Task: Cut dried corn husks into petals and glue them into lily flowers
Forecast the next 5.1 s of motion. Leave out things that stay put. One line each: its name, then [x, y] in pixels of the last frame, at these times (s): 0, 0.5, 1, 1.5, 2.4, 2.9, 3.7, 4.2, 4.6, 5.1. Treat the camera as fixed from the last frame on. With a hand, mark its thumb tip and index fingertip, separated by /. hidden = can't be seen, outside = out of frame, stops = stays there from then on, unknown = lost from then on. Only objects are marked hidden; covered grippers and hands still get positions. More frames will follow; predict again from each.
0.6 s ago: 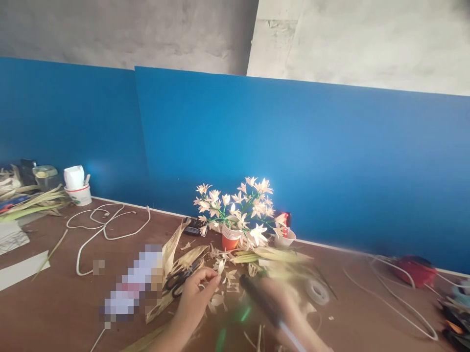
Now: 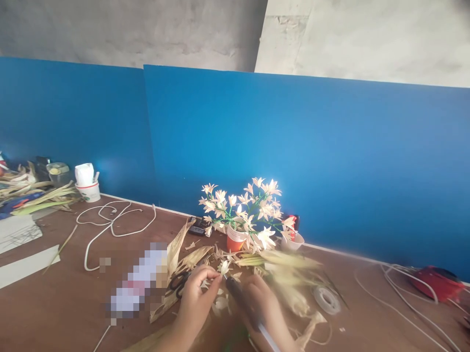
small corn husk flower: [225, 267] [225, 267] [225, 269] [225, 269] [225, 270] [225, 269] [225, 270] [220, 263] [216, 260] [220, 266]
black hot glue gun: [242, 298] [241, 299] [241, 300] [240, 299] [242, 300] [241, 299] [280, 313] [333, 318] [328, 311] [328, 311]
left hand: [219, 274]/[218, 286] [220, 276]/[219, 288] [220, 277]/[219, 288] [219, 277]/[220, 290] [219, 278]/[218, 289] [219, 277]/[219, 289] [222, 276]/[220, 282] [216, 269]/[216, 275] [212, 266]/[212, 273] [212, 272]/[214, 278]
right hand: [241, 303]/[242, 304] [241, 300]/[244, 307] [243, 301]/[245, 309] [241, 300]/[244, 310] [240, 299]/[244, 310] [242, 300]/[244, 310] [297, 331]/[290, 327] [345, 330]/[338, 324] [228, 292]/[219, 291] [234, 275]/[226, 279]

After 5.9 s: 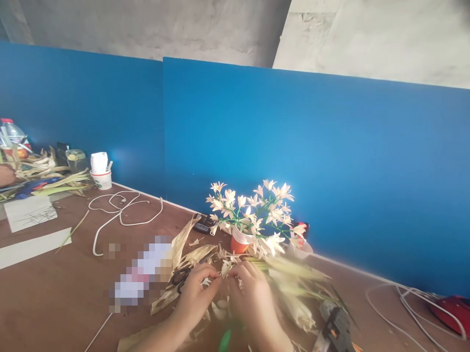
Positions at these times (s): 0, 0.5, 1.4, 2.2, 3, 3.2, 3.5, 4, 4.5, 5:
small corn husk flower: [226, 269] [226, 269] [229, 270] [228, 271] [228, 276] stops
left hand: [219, 278]/[221, 285] [222, 280]/[223, 287] [224, 277]/[222, 286] [220, 277]/[221, 284] [222, 279]/[223, 283] [222, 279]/[223, 282] [223, 280]/[225, 284] [220, 282]/[223, 286] [218, 282]/[222, 287] [222, 288]/[224, 287]
right hand: [236, 278]/[230, 281] [238, 276]/[232, 277] [229, 275]/[231, 268] [232, 271]/[236, 282] [234, 273]/[237, 285] [234, 273]/[237, 285] [233, 276]/[238, 287] [233, 276]/[236, 289] [228, 278]/[234, 288] [229, 281]/[232, 290]

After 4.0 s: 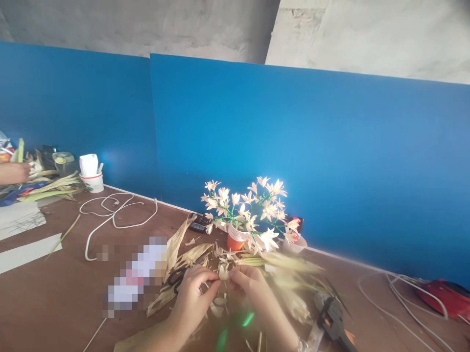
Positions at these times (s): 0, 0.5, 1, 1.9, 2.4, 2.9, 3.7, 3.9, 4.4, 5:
small corn husk flower: [223, 274] [222, 273] [223, 276] [209, 256] [192, 238] [190, 237] [196, 244] [199, 246] [206, 252] [205, 253]
black-handled scissors: [176, 277] [176, 277] [176, 277] hidden hidden hidden [213, 263] [211, 261] [209, 267] [208, 269]
left hand: [216, 280]/[219, 284] [215, 280]/[219, 285] [218, 285]/[221, 285] [209, 262]/[207, 268] [194, 246]/[192, 250] [193, 245]/[191, 249] [200, 251]/[197, 258] [203, 255]/[200, 262] [209, 262]/[204, 268] [209, 264]/[203, 268]
right hand: [230, 273]/[233, 285] [225, 275]/[231, 285] [226, 278]/[229, 287] [230, 286]/[221, 289] unknown

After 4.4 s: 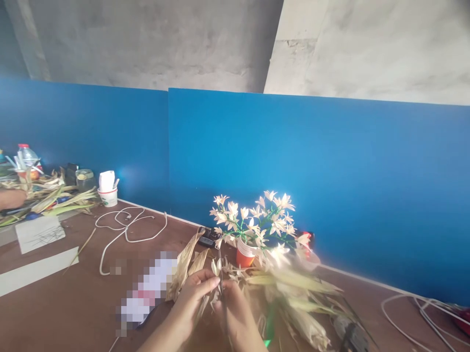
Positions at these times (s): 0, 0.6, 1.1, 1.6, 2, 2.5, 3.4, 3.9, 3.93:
black-handled scissors: [222, 284] [221, 285] [221, 285] [223, 288] [223, 289] [230, 299] hidden hidden hidden
left hand: [220, 279]/[215, 286] [220, 281]/[214, 286] [219, 280]/[214, 284] [217, 279]/[212, 282] [214, 280]/[209, 283] [210, 278]/[206, 280] [206, 278]/[205, 276] stops
right hand: [218, 302]/[215, 290] [216, 303]/[214, 290] [216, 303]/[215, 291] [216, 302]/[217, 295] [218, 307]/[218, 297] [224, 305]/[225, 306] [232, 309]/[230, 320] [235, 331]/[230, 319] [236, 330]/[231, 319]

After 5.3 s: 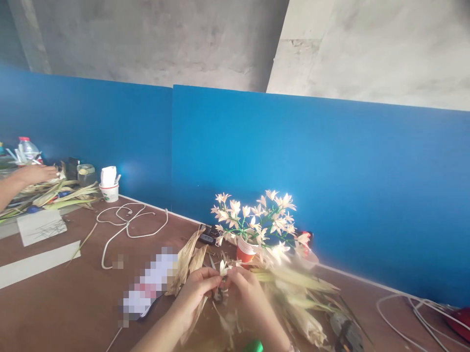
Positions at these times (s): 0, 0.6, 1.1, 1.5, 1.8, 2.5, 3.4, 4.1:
small corn husk flower: [223, 269] [227, 276] [226, 278] [226, 280] [225, 281] [224, 281] [227, 278] [228, 278]
left hand: [222, 279]/[222, 281] [223, 286]/[224, 285] [220, 287]/[224, 289] [218, 286]/[222, 291] [218, 285]/[225, 285] [216, 286]/[223, 289] [227, 286]/[226, 289] [226, 284]/[225, 291]
right hand: [229, 273]/[225, 281] [229, 277]/[236, 292] [230, 280]/[237, 295] [228, 280]/[234, 296] [229, 281]/[231, 293] [225, 280]/[228, 293] [229, 279]/[229, 290] [229, 280]/[233, 293]

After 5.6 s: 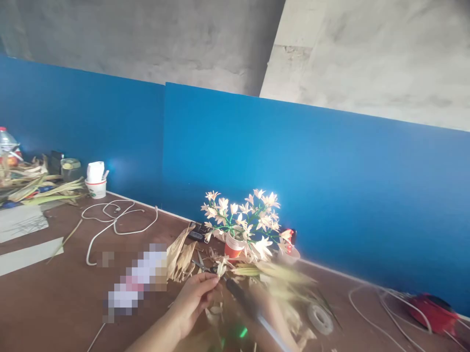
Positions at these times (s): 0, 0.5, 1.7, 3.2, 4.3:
black hot glue gun: [246, 300] [235, 297] [234, 297] [326, 328] [323, 328]
right hand: [235, 302]/[242, 314] [228, 302]/[230, 306] [231, 305]/[234, 310] [335, 351]/[328, 335] [225, 297]/[216, 299]

